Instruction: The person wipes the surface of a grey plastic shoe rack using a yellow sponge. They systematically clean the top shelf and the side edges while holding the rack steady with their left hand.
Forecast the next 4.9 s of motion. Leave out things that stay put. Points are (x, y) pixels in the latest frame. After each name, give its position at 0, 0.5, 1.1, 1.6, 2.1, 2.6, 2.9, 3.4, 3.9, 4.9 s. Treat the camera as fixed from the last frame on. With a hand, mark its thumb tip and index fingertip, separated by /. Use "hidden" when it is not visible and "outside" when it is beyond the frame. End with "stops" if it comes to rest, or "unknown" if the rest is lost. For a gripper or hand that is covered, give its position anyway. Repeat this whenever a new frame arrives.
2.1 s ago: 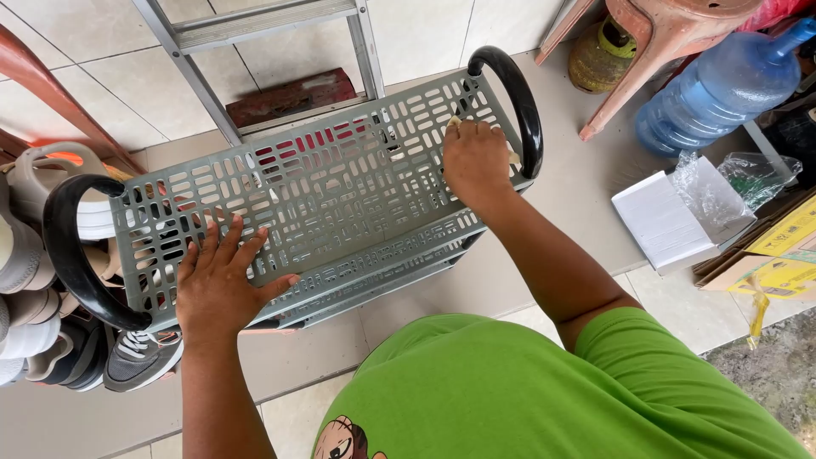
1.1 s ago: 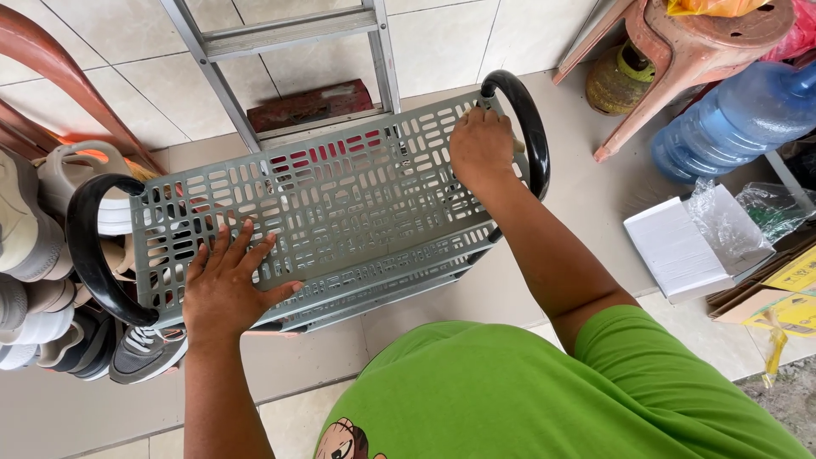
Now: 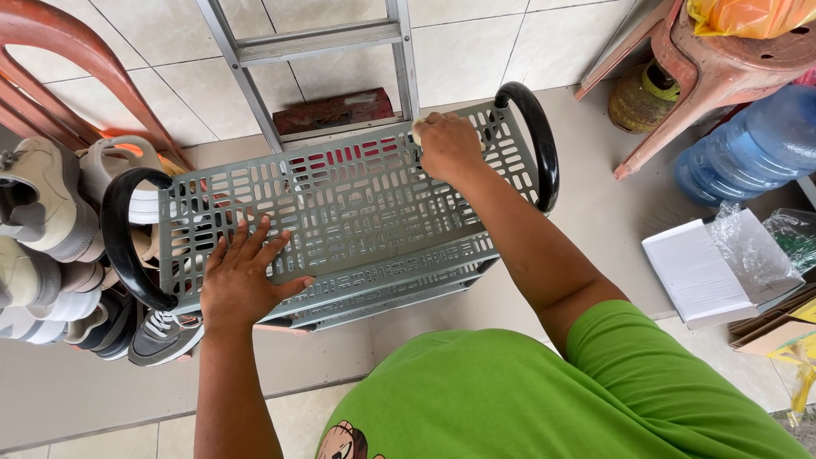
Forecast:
yellow sponge cloth: (431, 133) (429, 219) (414, 277) (488, 213) (437, 239) (257, 274) (188, 287) (292, 222) (193, 224) (196, 208)
left hand: (310, 277)/(287, 235) (349, 266)/(332, 218) (399, 259)/(380, 247) (267, 285)/(250, 279) (175, 296)/(129, 276) (147, 316)/(132, 282) (162, 289)/(123, 273) (168, 289)/(156, 274) stops
right hand: (428, 147)/(418, 130) (442, 211)/(420, 189) (416, 272)/(414, 256) (489, 225)/(492, 215) (437, 248)/(440, 243) (267, 280)/(263, 277) (198, 307)/(178, 311) (322, 233)/(278, 226) (213, 232)/(172, 219) (227, 215)/(181, 205)

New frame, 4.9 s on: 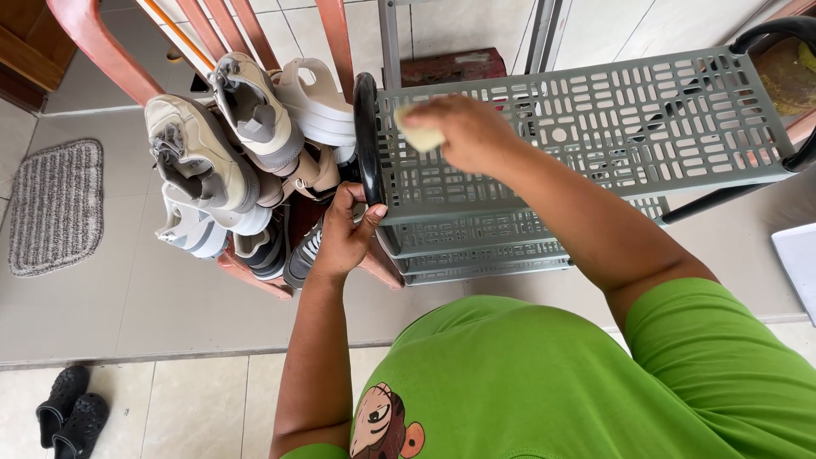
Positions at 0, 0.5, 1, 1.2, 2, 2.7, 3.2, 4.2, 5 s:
yellow sponge cloth: (420, 128) (413, 163) (421, 114) (472, 97) (668, 67) (446, 130) (501, 191) (478, 108) (429, 126)
right hand: (447, 138)/(407, 122) (429, 170)/(405, 167) (430, 126)/(404, 118) (483, 120)/(457, 104) (650, 91)/(667, 48) (456, 144)/(436, 129) (524, 189)/(490, 186) (493, 125)/(474, 101) (442, 138)/(419, 125)

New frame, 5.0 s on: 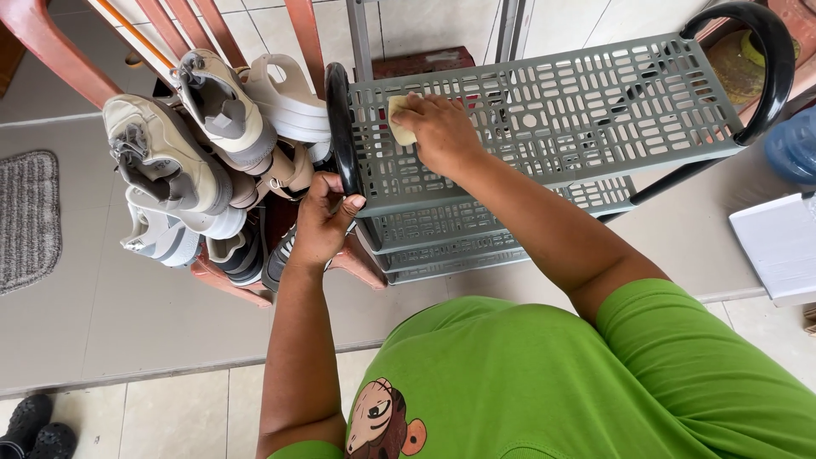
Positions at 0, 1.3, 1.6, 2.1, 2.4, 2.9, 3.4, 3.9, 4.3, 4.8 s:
yellow sponge cloth: (404, 120) (453, 195) (529, 171) (541, 175) (514, 134) (551, 59) (515, 124) (584, 87) (571, 111) (572, 149)
left hand: (360, 197)/(346, 189) (356, 205)/(343, 196) (352, 206)/(318, 183) (453, 205)/(428, 162) (450, 205)/(427, 162) (458, 200)/(436, 158) (450, 201)/(431, 161) stops
right hand: (417, 132)/(394, 119) (465, 206)/(448, 209) (546, 179)/(524, 175) (554, 179)/(540, 184) (526, 145)/(498, 144) (568, 80)/(542, 58) (537, 130)/(509, 129) (605, 92)/(580, 94) (584, 116)/(565, 117) (584, 159)/(562, 151)

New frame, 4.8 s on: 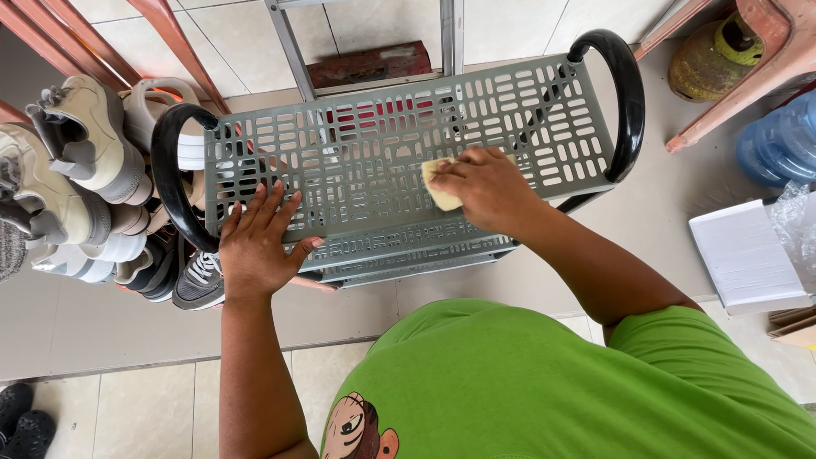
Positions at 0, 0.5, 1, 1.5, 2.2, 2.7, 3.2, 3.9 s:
yellow sponge cloth: (445, 182) (523, 169) (516, 173) (482, 196) (502, 90) (472, 88) (461, 128) (495, 89)
right hand: (457, 192)/(434, 184) (547, 174)/(515, 177) (538, 179)/(506, 173) (502, 201)/(476, 195) (515, 108)/(497, 83) (487, 105)/(468, 80) (478, 135)/(458, 130) (521, 116)/(489, 77)

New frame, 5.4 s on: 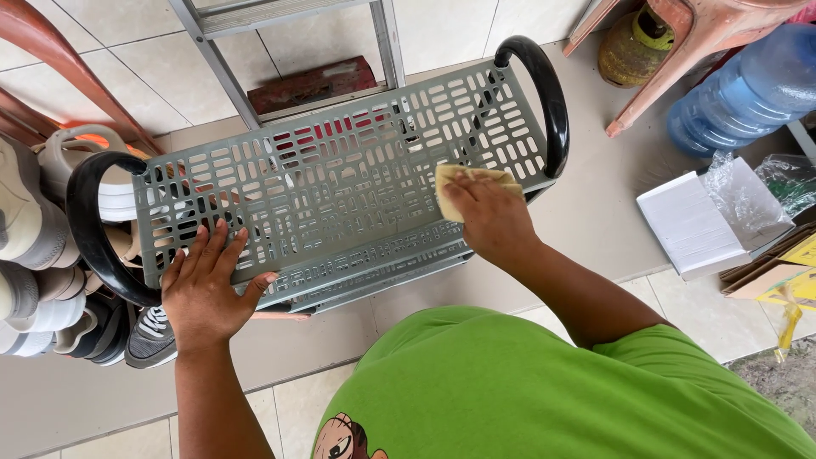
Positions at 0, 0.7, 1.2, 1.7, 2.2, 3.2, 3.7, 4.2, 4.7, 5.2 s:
yellow sponge cloth: (467, 189) (446, 135) (471, 92) (466, 98) (478, 137) (470, 166) (437, 196) (499, 178) (418, 229) (387, 235)
left hand: (273, 269)/(243, 234) (274, 268)/(243, 233) (273, 269)/(243, 233) (269, 269)/(242, 232) (272, 271)/(240, 233) (275, 268)/(244, 232) (277, 270)/(245, 233) (279, 268)/(247, 234) (281, 267)/(249, 232) (191, 315)/(140, 297)
right hand: (465, 205)/(449, 190) (458, 145)/(441, 135) (485, 105)/(459, 91) (482, 115)/(473, 104) (470, 151)/(461, 139) (485, 182)/(457, 167) (441, 214)/(423, 199) (508, 182)/(497, 172) (432, 242)/(415, 234) (398, 241)/(381, 235)

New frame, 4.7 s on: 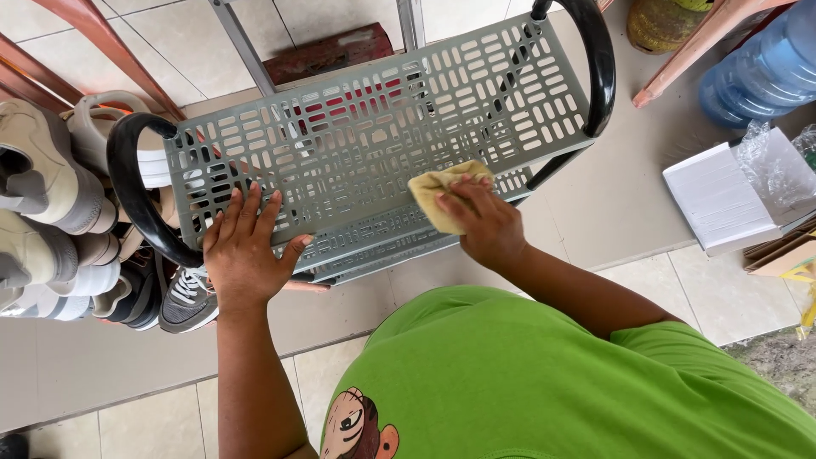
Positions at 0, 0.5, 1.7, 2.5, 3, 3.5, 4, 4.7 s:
yellow sponge cloth: (445, 194) (416, 198) (221, 169) (258, 158) (256, 205) (286, 179) (308, 177) (261, 209)
left hand: (308, 233)/(276, 197) (225, 276)/(177, 257) (195, 260)/(162, 242) (144, 210)/(126, 177) (152, 197)/(135, 165) (152, 201)/(154, 174) (143, 210)/(155, 178) (154, 209)/(157, 173)
right hand: (459, 207)/(442, 200) (426, 205)/(410, 199) (260, 175)/(218, 163) (296, 164)/(238, 163) (282, 215)/(240, 214) (303, 196)/(263, 186) (348, 195)/(293, 175) (295, 206)/(247, 209)

